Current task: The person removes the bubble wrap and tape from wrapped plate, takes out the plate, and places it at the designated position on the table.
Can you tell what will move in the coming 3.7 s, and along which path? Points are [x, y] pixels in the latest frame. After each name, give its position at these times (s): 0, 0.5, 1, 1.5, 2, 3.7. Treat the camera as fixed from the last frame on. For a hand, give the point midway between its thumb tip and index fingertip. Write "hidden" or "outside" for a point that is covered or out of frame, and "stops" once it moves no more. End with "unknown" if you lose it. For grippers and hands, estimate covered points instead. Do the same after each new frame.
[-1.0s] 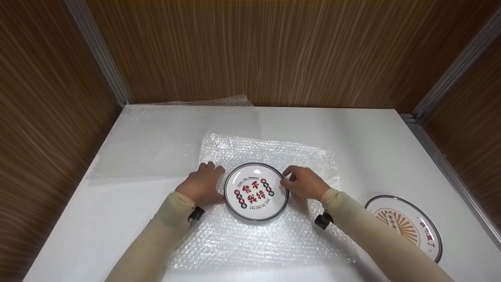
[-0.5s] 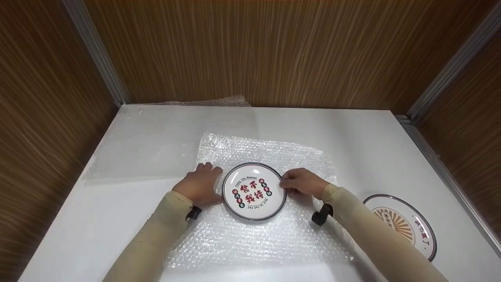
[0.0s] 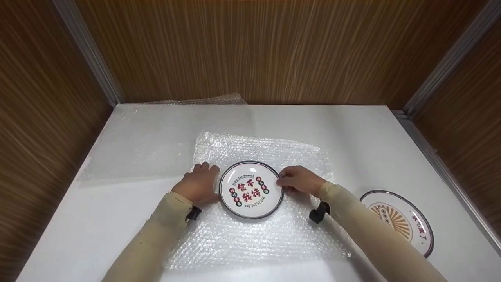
white plate with red Chinese characters and colored circles: [250, 190] [254, 188] [275, 188] [336, 166] [365, 145] hidden
right hand: [281, 182] [284, 179] [304, 172] [368, 146] [400, 140] unknown

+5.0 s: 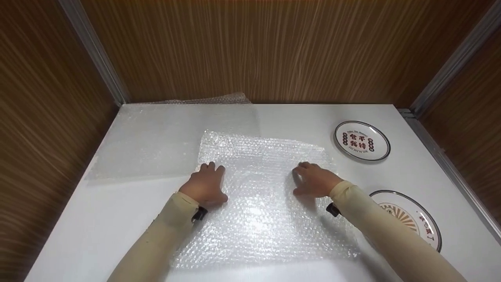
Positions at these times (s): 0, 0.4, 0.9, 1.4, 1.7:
left hand: [226, 184] [221, 176] [201, 182] stops

